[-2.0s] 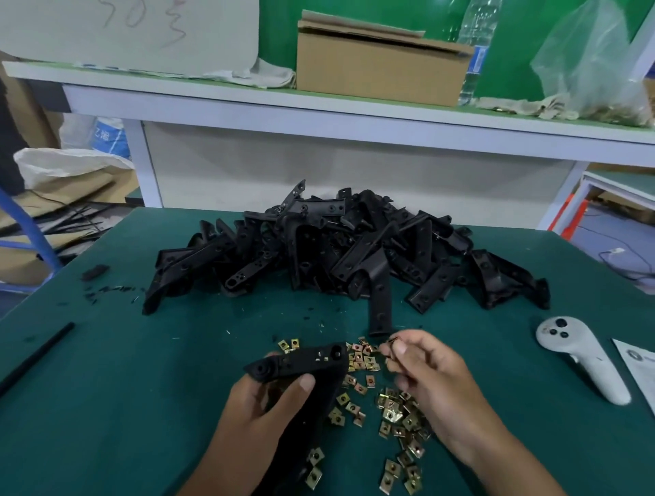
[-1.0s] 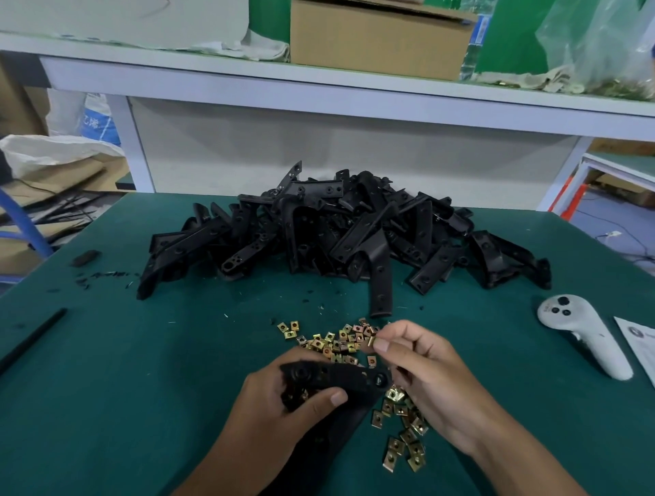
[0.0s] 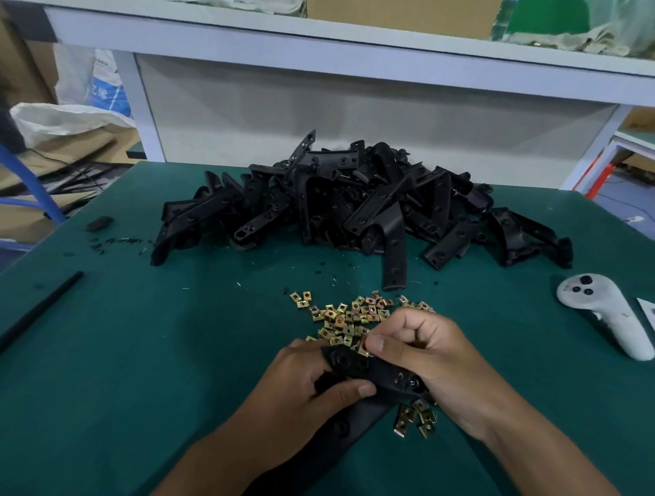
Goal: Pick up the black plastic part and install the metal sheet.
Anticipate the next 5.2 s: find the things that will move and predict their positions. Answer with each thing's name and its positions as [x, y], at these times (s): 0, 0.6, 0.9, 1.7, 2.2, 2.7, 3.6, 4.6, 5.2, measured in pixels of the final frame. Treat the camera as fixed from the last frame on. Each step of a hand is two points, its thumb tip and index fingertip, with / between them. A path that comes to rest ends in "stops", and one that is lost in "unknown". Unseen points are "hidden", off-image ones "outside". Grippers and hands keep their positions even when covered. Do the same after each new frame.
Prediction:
black plastic part: [346, 417] [348, 432] [347, 431] [344, 399] [350, 383] [336, 398] [339, 404] [335, 401] [333, 405]
brass metal clip: [363, 346] [375, 368] [370, 370] [341, 339] [329, 325] [339, 336] [344, 343] stops
brass metal clip: hidden hidden hidden hidden hidden [395, 307] [399, 314] [387, 323] [385, 339]
left hand: [373, 381]/[366, 387] [382, 402]/[375, 385] [378, 399]/[373, 388] [359, 358]/[347, 332] [351, 342]/[335, 323] [356, 361]/[338, 321] [364, 364]/[343, 318] [358, 368]/[353, 331] [361, 365]/[353, 332]
right hand: [370, 340]/[369, 343] [379, 361]/[385, 364] [369, 359]/[373, 364] [411, 352]/[393, 301] [400, 320]/[383, 298] [400, 315]/[381, 294] [401, 310]/[398, 322] [394, 323]/[387, 320] [387, 328]/[377, 327]

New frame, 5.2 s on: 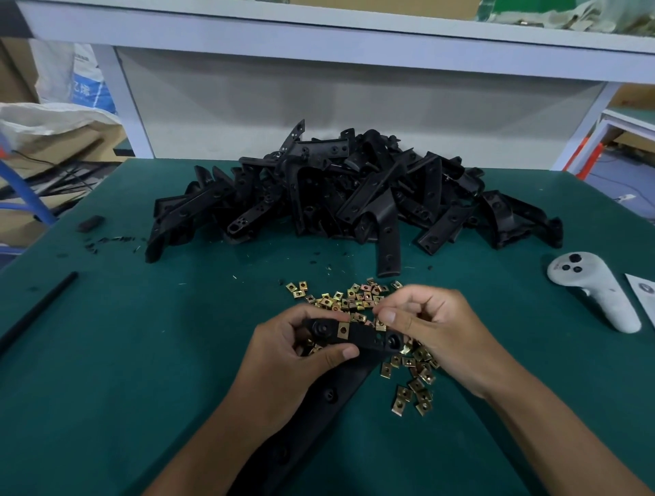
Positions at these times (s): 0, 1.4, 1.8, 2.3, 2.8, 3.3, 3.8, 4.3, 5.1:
black plastic part: [332, 389] [328, 373] [330, 372] [332, 374] [335, 373] [342, 401] [340, 399] [337, 394] [345, 393]
brass metal clip: [343, 330] [326, 312] [328, 315] [323, 317] [328, 314] [350, 336] [349, 337] [341, 332] [339, 327]
brass metal clip: [380, 323] [367, 309] [369, 313] [363, 309] [369, 309] [391, 343] [390, 342] [382, 333] [372, 317]
left hand: [357, 349]/[348, 318] [342, 332]/[330, 300] [344, 334]/[334, 305] [350, 329]/[326, 302] [347, 333]/[336, 301] [371, 356]/[360, 322] [371, 355]/[358, 322] [362, 346]/[352, 317] [360, 342]/[346, 307]
right hand: [381, 312]/[371, 312] [361, 332]/[366, 298] [374, 315]/[362, 311] [365, 308]/[346, 314] [378, 313]/[360, 313] [393, 346]/[389, 355] [388, 343]/[392, 351] [382, 337]/[383, 344] [376, 306]/[365, 317]

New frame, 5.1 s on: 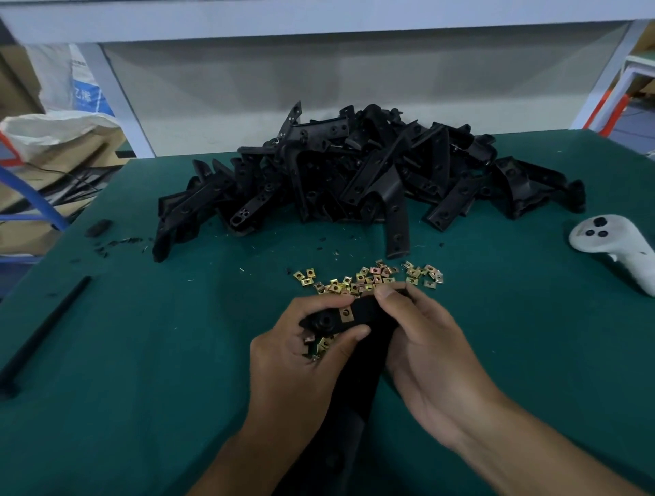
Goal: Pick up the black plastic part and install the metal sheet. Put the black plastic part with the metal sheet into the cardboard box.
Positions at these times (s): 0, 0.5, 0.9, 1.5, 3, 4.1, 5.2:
black plastic part: [356, 380] [350, 366] [349, 365] [351, 362] hidden hidden hidden
black plastic part: [394, 205] [394, 205] [394, 205] [394, 205] [394, 205] [330, 299] [351, 360]
brass metal clip: [346, 314] [329, 300] [330, 299] [329, 298] hidden hidden hidden
brass metal clip: [379, 301] [371, 291] [372, 291] [371, 290] hidden hidden hidden
left hand: [368, 327]/[351, 293] [348, 317]/[333, 287] [349, 313]/[335, 279] [345, 317]/[333, 290] [291, 296]/[313, 316] [259, 271]/[269, 258] [367, 327]/[352, 302]
right hand: [383, 290]/[373, 301] [362, 309]/[362, 274] [361, 309]/[366, 278] [363, 306]/[367, 271] [475, 273]/[470, 277] [384, 286]/[373, 278] [386, 273]/[386, 250]

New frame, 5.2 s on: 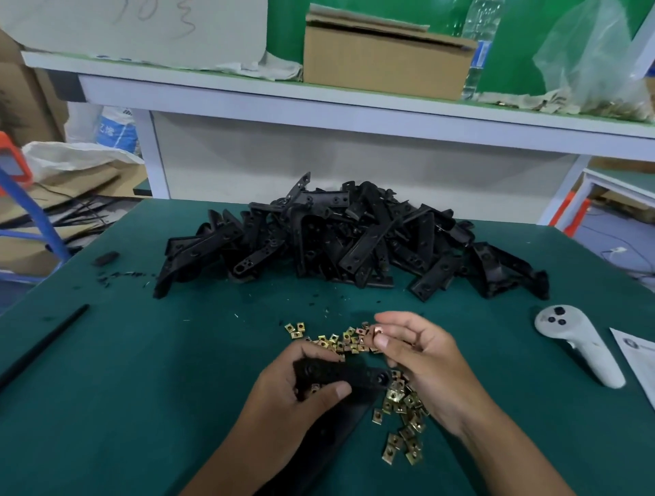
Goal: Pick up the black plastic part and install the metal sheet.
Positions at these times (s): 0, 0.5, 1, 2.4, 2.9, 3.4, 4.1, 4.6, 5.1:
black plastic part: [330, 419] [334, 425] [339, 437] [337, 444] [335, 451] [332, 441] [328, 438] [323, 415] [320, 427]
brass metal clip: [377, 332] [371, 339] [356, 366] [352, 366] [353, 377] [345, 369] [343, 376] [322, 350] [334, 367]
left hand: [351, 385]/[339, 359] [346, 387]/[344, 364] [359, 398]/[345, 370] [355, 399]/[347, 370] [359, 406]/[360, 356] [350, 384]/[346, 348] [344, 385]/[343, 364] [328, 362]/[324, 341] [338, 376]/[345, 348]
right hand: [372, 335]/[373, 314] [374, 334]/[367, 325] [360, 366]/[356, 355] [359, 364]/[354, 366] [362, 381]/[364, 374] [345, 417]/[348, 366] [348, 395]/[353, 368] [371, 374]/[369, 353] [386, 344]/[375, 341]

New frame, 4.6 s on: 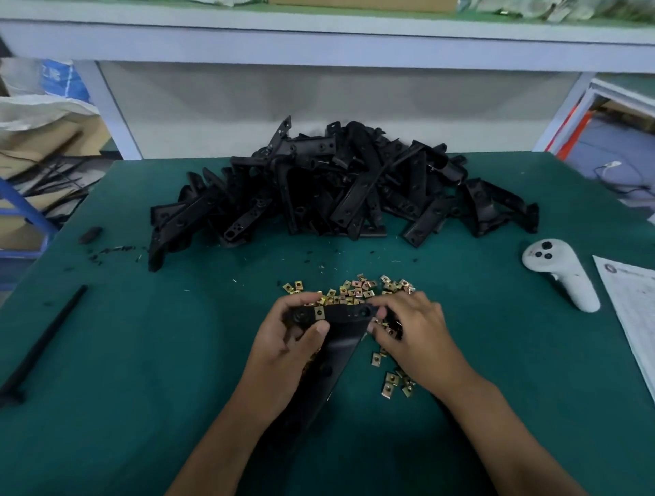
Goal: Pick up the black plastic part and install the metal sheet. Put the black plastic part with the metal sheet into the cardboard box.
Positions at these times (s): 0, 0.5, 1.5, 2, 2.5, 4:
black plastic part: [326, 363] [324, 374] [330, 383] [329, 380] [331, 379] hidden
brass metal clip: [319, 312] [332, 327] [333, 334] [328, 328] [326, 327] hidden
left hand: [326, 323]/[321, 302] [337, 334]/[341, 309] [353, 346]/[342, 320] [348, 341]/[336, 316] [345, 343]/[327, 318] [311, 282]/[332, 304]
right hand: [368, 324]/[364, 305] [380, 298]/[369, 296] [366, 319]/[363, 319] [357, 347]/[360, 312] [355, 340]/[359, 313] outside

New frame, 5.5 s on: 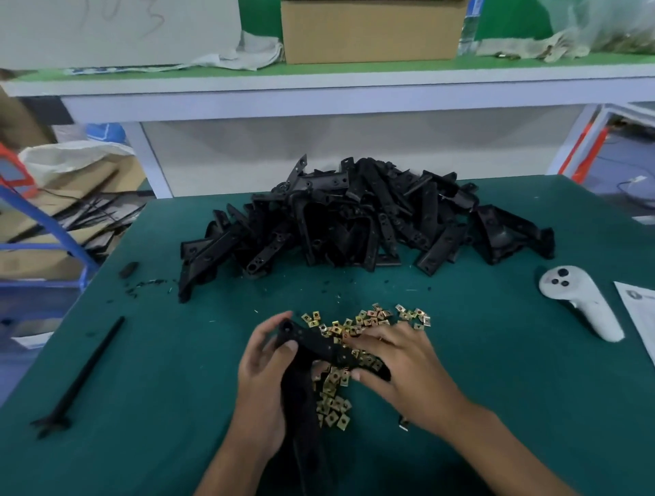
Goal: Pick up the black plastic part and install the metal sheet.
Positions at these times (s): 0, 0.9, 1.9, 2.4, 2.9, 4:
black plastic part: [301, 394] [352, 415] [362, 417] [359, 414] [358, 409] [357, 416]
brass metal clip: hidden [358, 333] [360, 349] [357, 349] [350, 351] [341, 362]
left hand: [302, 341]/[297, 322] [351, 364]/[343, 345] [358, 373]/[348, 348] [355, 364]/[352, 329] [349, 359]/[349, 337] [362, 376]/[344, 333]
right hand: [352, 372]/[345, 340] [363, 336]/[356, 329] [364, 340]/[356, 342] [359, 376]/[355, 342] [371, 335]/[358, 333] [378, 333]/[377, 323]

